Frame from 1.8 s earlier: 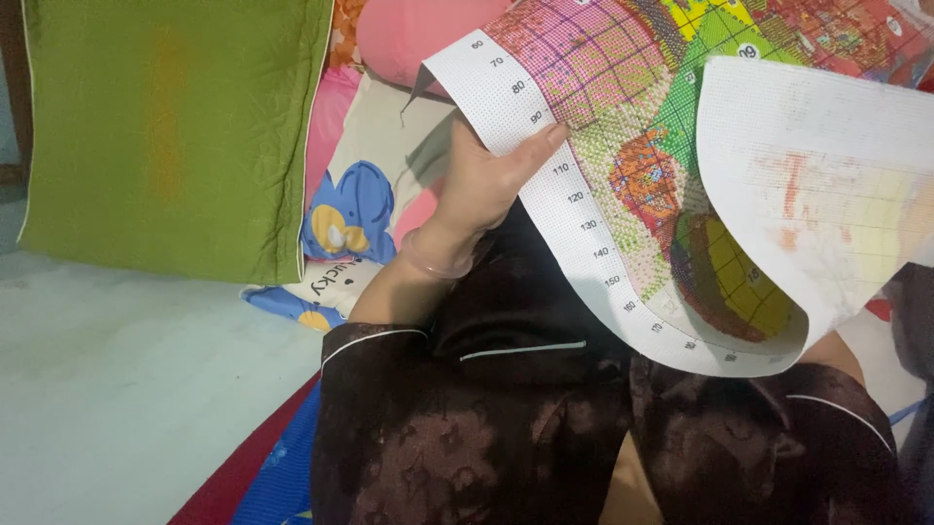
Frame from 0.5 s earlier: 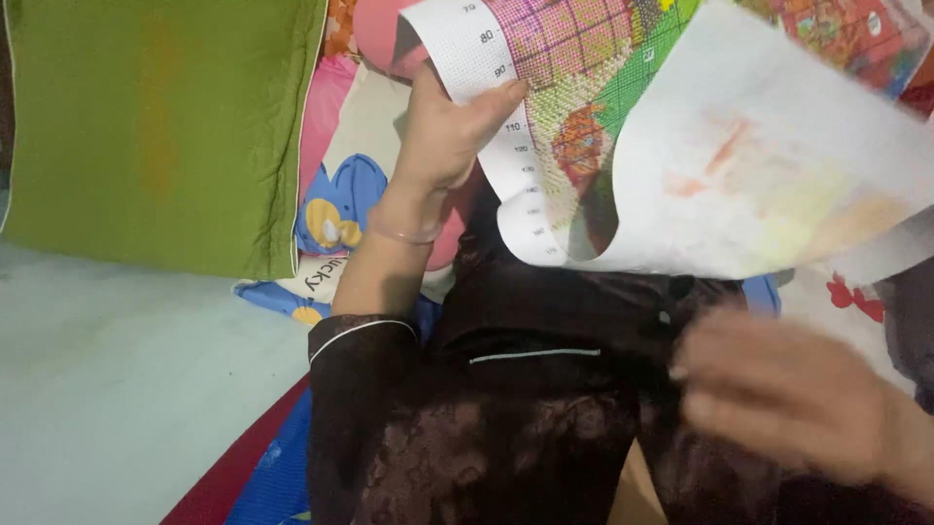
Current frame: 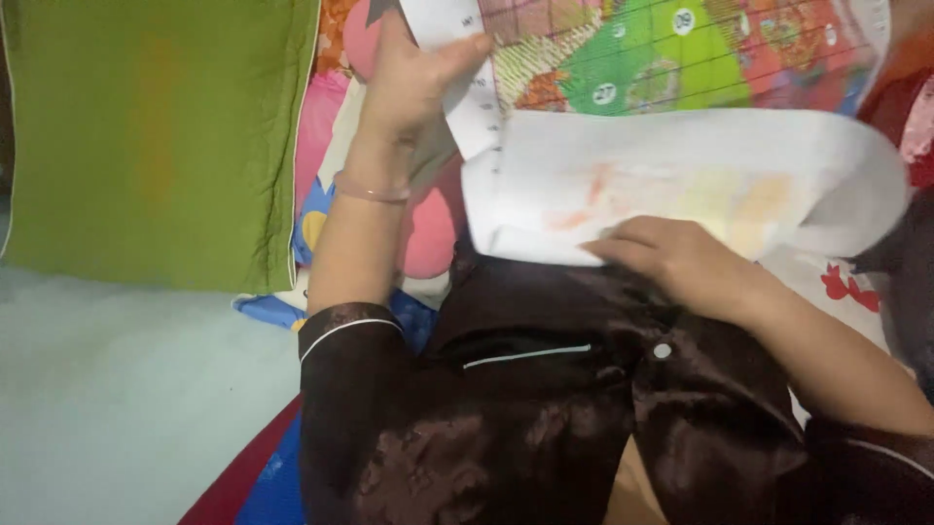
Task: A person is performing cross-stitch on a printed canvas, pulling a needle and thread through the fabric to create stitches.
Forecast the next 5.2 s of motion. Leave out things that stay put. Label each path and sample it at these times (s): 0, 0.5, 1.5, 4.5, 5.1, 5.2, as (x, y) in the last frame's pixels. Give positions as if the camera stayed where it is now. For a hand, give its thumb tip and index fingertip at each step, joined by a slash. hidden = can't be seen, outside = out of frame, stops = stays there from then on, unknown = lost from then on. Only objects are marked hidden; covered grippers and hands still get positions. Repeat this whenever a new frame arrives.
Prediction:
printed cross-stitch canvas: (664, 109) (709, 135) (662, 114) (661, 160) (636, 159) (623, 153)
left hand: (492, 39)/outside (578, 56)/(565, 38) (550, 89)/(548, 57) (516, 191)/(513, 176) (559, 179)/(565, 151) (561, 178)/(565, 151)
right hand: (629, 267)/(590, 251) (542, 243)/(503, 224) (605, 122)/(608, 119) (865, 168)/(849, 191) (602, 194)/(600, 174) (585, 183)/(589, 164)

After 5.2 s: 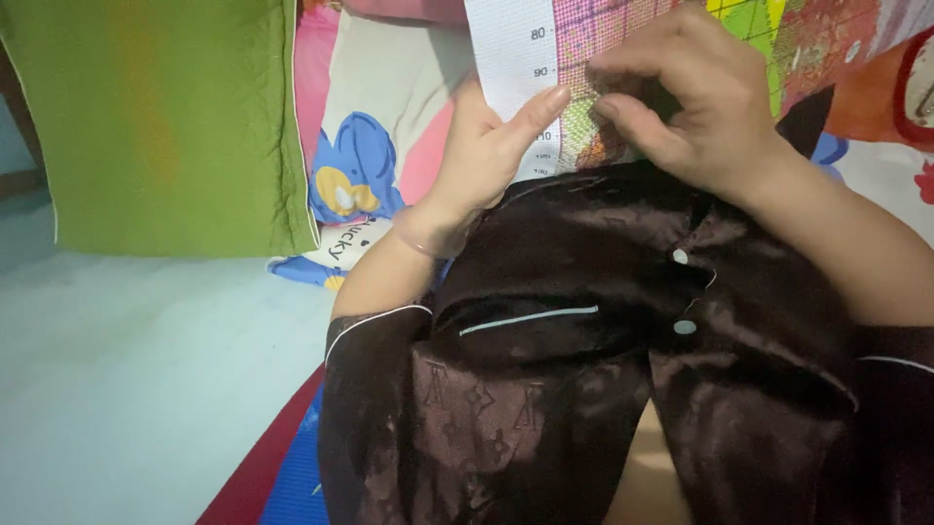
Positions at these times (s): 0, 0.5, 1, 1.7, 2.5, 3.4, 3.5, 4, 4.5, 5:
printed cross-stitch canvas: (642, 44) (638, 49) (653, 67) (668, 36) (675, 32) (670, 34) stops
needle with cream thread: hidden (604, 90) (710, 72) (609, 82) (610, 83) (617, 83) (618, 85) stops
left hand: (564, 89)/(569, 54) (573, 89)/(570, 70) (578, 91)/(572, 64) (585, 90)/(580, 51) (588, 90)/(580, 46) (595, 92)/(588, 48) (595, 92)/(588, 46) (601, 95)/(594, 53) stops
right hand: (597, 92)/(600, 66) (658, 67)/(659, 61) (829, 27)/(826, 34) (632, 88)/(614, 78) (639, 92)/(616, 81) (635, 72)/(632, 79) stops

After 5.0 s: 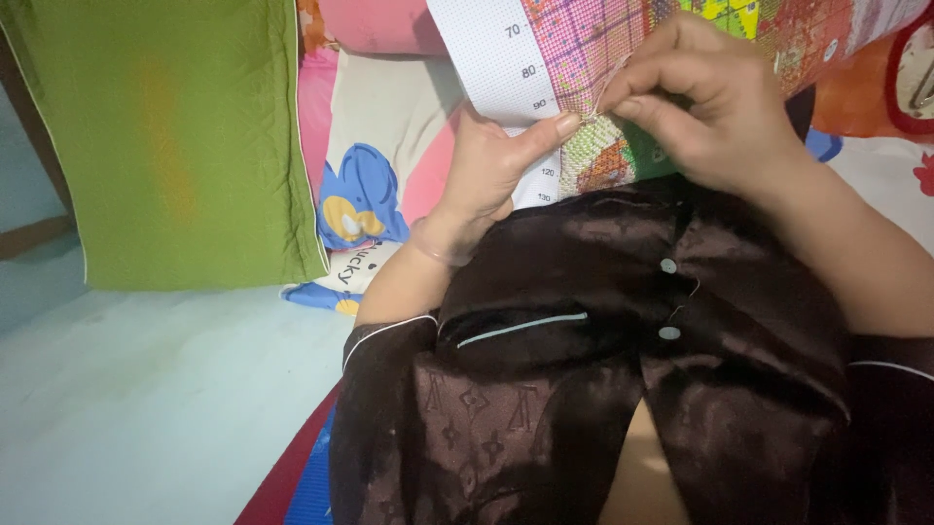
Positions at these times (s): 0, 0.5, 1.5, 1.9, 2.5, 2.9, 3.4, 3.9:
printed cross-stitch canvas: (630, 61) (651, 60) (653, 78) (648, 67) (641, 64) (643, 63) (631, 59) (630, 58)
needle with cream thread: (593, 114) (577, 112) (600, 262) (595, 144) (582, 120) (581, 123) (588, 121) (588, 118)
right hand: (611, 97)/(608, 101) (563, 145)/(591, 153) (617, 319)/(597, 296) (608, 145)/(605, 142) (621, 118)/(594, 110) (613, 110)/(599, 108) (614, 105)/(605, 103) (606, 106)/(610, 104)

